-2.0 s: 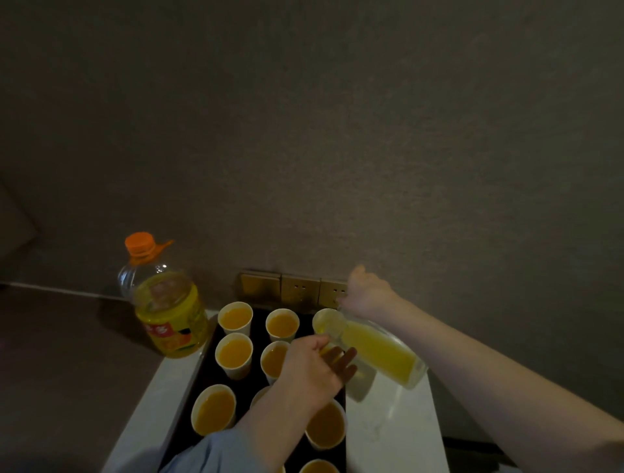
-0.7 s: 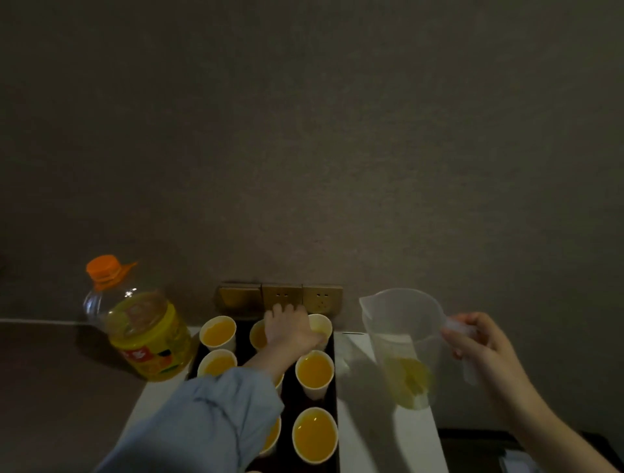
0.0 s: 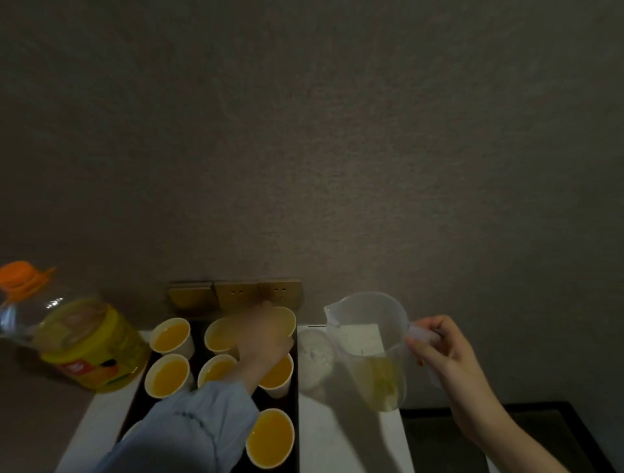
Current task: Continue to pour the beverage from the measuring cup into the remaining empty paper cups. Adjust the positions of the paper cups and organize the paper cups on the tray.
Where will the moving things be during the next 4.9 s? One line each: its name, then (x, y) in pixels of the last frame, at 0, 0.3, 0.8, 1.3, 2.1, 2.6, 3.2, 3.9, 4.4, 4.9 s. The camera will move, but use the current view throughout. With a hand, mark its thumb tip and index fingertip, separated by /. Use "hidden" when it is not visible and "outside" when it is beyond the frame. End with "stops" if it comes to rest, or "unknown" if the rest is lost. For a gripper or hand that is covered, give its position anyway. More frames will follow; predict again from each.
clear plastic measuring jug: (371, 347) (378, 324) (336, 256) (290, 312) (203, 330) (187, 269) (338, 343) (333, 365) (332, 372) (332, 372)
white paper cup: (283, 324) (276, 303) (268, 314) (272, 338) (255, 347) (243, 345) (232, 357) (232, 375) (212, 379) (180, 424)
left hand: (293, 334)/(273, 311) (293, 311)/(265, 270) (305, 333)/(247, 267) (316, 361)/(244, 280) (290, 363)/(230, 293) (286, 360)/(220, 293) (267, 369)/(193, 309) (267, 385)/(196, 327) (243, 386)/(176, 334) (218, 429)/(150, 367)
right hand: (405, 342)/(409, 335) (413, 306)/(415, 299) (346, 202)/(347, 190) (294, 246)/(300, 227) (216, 307)/(205, 276) (223, 334)/(211, 310) (388, 334)/(390, 323) (377, 370)/(380, 367) outside/(354, 463) outside

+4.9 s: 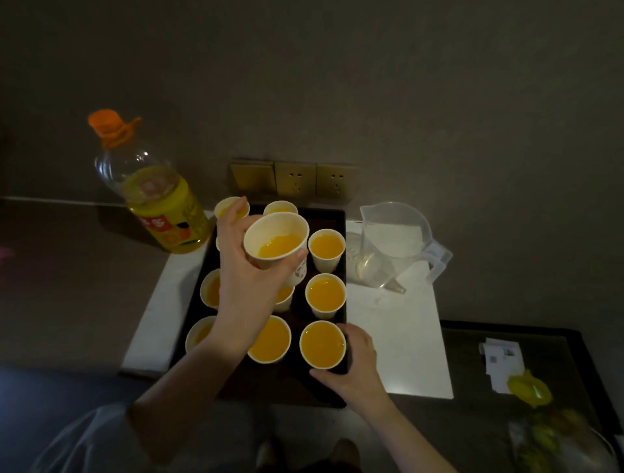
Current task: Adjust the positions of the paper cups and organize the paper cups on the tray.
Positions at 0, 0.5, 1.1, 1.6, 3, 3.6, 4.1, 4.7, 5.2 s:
white paper cup: (277, 243) (279, 255) (277, 256) (277, 256) (286, 249) (318, 267) (317, 264) (308, 262) (312, 265)
white paper cup: (323, 345) (326, 345) (325, 344) (325, 341) (366, 319) (388, 267) (365, 253) (355, 249) (361, 254)
left hand: (308, 251)/(248, 197) (307, 265)/(250, 212) (307, 266)/(248, 216) (303, 268)/(248, 216) (313, 262)/(266, 207) (343, 289)/(305, 219) (343, 288)/(303, 219) (335, 284)/(289, 216) (339, 289)/(294, 219)
right hand: (307, 373)/(329, 328) (305, 367)/(330, 326) (305, 364)/(329, 325) (304, 353)/(326, 322) (337, 331)/(360, 301) (363, 295)/(384, 258) (362, 288)/(370, 240) (355, 284)/(360, 237) (360, 288)/(364, 238)

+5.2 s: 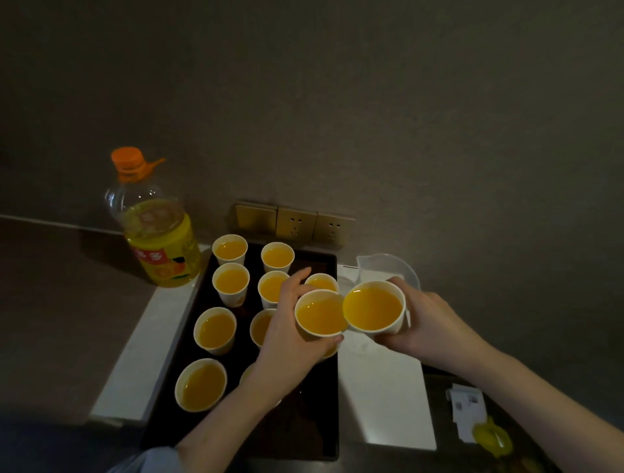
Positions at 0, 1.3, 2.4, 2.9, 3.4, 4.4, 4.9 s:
white paper cup: (322, 314) (308, 303) (316, 287) (322, 262) (336, 230) (329, 252) (324, 257)
white paper cup: (374, 309) (380, 330) (313, 401) stops
left hand: (344, 338)/(310, 270) (328, 329)/(296, 274) (336, 304)/(299, 243) (343, 277)/(307, 219) (351, 238)/(333, 194) (337, 263)/(324, 236) (332, 269)/(317, 239)
right hand: (367, 339)/(370, 292) (356, 359)/(369, 312) (292, 412)/(310, 385) (298, 424)/(321, 373) (375, 412)/(374, 364) (395, 368)/(403, 338) (398, 362)/(408, 335)

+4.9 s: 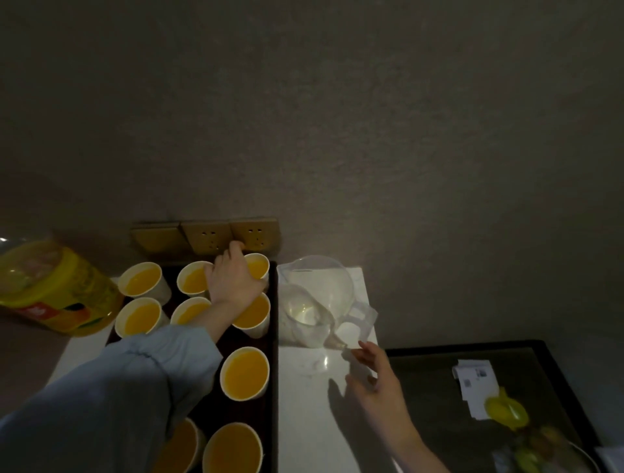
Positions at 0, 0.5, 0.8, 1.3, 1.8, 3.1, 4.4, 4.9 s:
clear plastic measuring jug: (315, 297) (315, 297) (315, 300) (324, 295) (72, 215) (6, 370) outside outside
left hand: (266, 280)/(241, 249) (248, 246)/(244, 239) (262, 259)/(283, 278) (277, 258)/(299, 271) outside outside (87, 358)/(100, 361) (120, 364)/(114, 364)
right hand: (347, 381)/(354, 346) (379, 320)/(374, 307) (357, 304)/(348, 305) (370, 291)/(357, 316) (12, 217)/(128, 262) outside (286, 347)/(287, 346) (271, 356)/(283, 347)

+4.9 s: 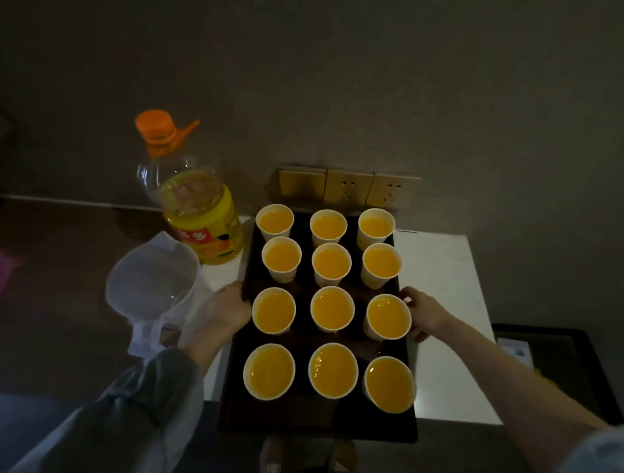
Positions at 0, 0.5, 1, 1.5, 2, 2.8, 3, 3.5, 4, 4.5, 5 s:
white paper cup: (376, 226) (376, 226) (376, 226) (376, 226) (378, 229) (412, 238) (437, 241) (496, 239) (508, 241) (505, 245) (502, 243)
white paper cup: (389, 384) (389, 384) (389, 384) (389, 384) (390, 389) (415, 429) (443, 440) (546, 431) (567, 417) (561, 415) (557, 410)
dark rectangular tray: (322, 330) (322, 332) (321, 333) (319, 334) (321, 337) (338, 347) (356, 349) (424, 351) (443, 351) stops
left hand: (262, 294)/(253, 294) (240, 302)/(237, 289) (245, 289)/(238, 285) (247, 287)/(239, 282) (251, 290)/(243, 284) (269, 292)/(262, 283) (289, 294)/(281, 286) (355, 300)/(345, 295) (376, 301)/(364, 296) stops
right hand: (393, 307)/(399, 301) (393, 313)/(394, 290) (383, 296)/(392, 303) (388, 297)/(389, 300) (390, 297)/(391, 299) (418, 316)/(416, 315) (440, 321)/(435, 319) (509, 319)/(507, 321) (521, 315)/(516, 314) (518, 315)/(511, 311) (515, 314)/(510, 313)

